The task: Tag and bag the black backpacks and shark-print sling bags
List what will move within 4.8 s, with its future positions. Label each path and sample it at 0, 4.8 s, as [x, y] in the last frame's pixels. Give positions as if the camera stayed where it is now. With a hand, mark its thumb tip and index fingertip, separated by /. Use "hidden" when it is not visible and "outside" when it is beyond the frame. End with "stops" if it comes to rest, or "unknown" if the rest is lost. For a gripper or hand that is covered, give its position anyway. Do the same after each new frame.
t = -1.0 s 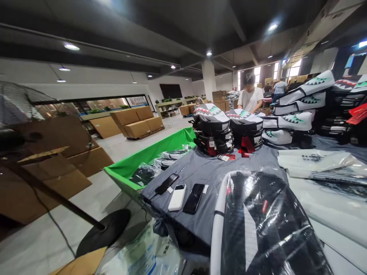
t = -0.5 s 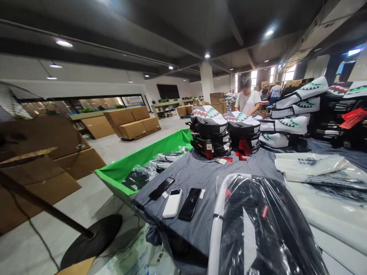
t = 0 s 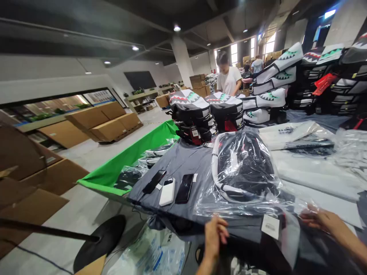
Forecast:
clear plastic bag: [247, 180] [249, 190]
left hand: [215, 211]/[225, 220] [197, 217]/[199, 227]

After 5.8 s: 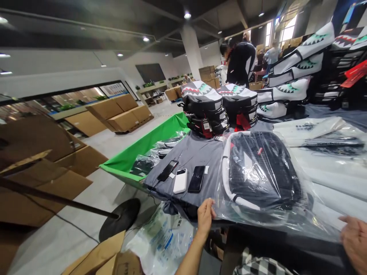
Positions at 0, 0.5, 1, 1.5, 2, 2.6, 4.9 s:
clear plastic bag: [264, 183] [263, 182] [262, 182] [263, 180] [260, 181] [261, 177] [262, 172]
left hand: [209, 199]/[213, 204] [266, 217]/[258, 210] [260, 205]/[255, 205] [262, 203]/[253, 205] [262, 202]/[255, 205] [261, 203]/[258, 206] [235, 195]/[233, 198]
right hand: [349, 218]/[339, 218] [352, 220]/[346, 220] outside outside unknown

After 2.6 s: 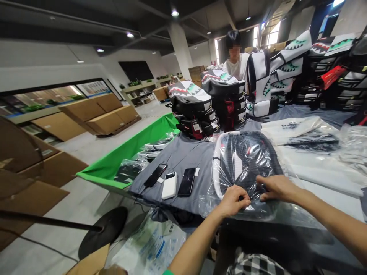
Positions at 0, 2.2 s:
left hand: [250, 203]/[247, 206] [225, 197]/[223, 200]
right hand: [263, 195]/[264, 190] [245, 204]/[252, 208]

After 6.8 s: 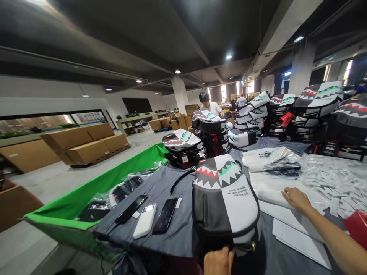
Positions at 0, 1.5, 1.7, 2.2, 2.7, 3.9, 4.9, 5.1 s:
white wrapping paper sheet: [292, 200] [294, 264] [280, 262] [219, 270] outside [237, 257] [230, 266] [228, 266]
right hand: [284, 190]/[286, 194] outside outside [239, 261]/[226, 257] [235, 263]/[220, 258] [252, 235]/[259, 234] [246, 251]/[242, 258] [246, 251]/[240, 254]

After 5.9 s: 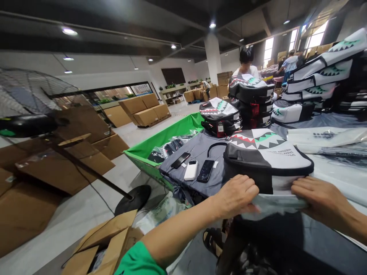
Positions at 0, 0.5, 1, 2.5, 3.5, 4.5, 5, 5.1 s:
black and white shark-print backpack: [267, 159] [272, 157] [267, 162] [264, 170] [268, 173] [276, 169] stops
white wrapping paper sheet: [276, 205] [286, 202] [280, 214] [276, 231] [272, 232] [290, 231] [286, 228] [280, 221]
left hand: [266, 213]/[252, 195] [273, 207]/[257, 198] [264, 215]/[254, 214] [267, 236]/[263, 234] [253, 236]/[246, 232] [284, 243]/[280, 250] [282, 243]/[272, 233] [279, 239]/[270, 229]
right hand: [292, 198]/[297, 201] [305, 194]/[304, 200] [302, 208]/[295, 213] [294, 220]/[279, 226] [301, 222]/[302, 234] [304, 221]/[300, 228] [304, 221]/[306, 214] [294, 232]/[288, 225]

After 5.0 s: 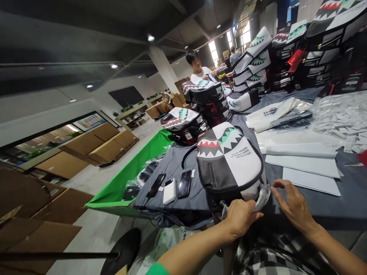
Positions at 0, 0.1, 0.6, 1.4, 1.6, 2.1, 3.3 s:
white wrapping paper sheet: [261, 200] [253, 198] [256, 204] [266, 184] stops
left hand: [261, 215]/[253, 211] [258, 213]/[250, 208] [258, 210]/[255, 201] [258, 190]/[260, 201] [258, 196]/[260, 204] [263, 195]/[263, 197] [260, 195]/[261, 191]
right hand: [267, 189]/[267, 182] [261, 202]/[256, 200] [262, 198]/[258, 200] outside outside outside [265, 197]/[265, 205]

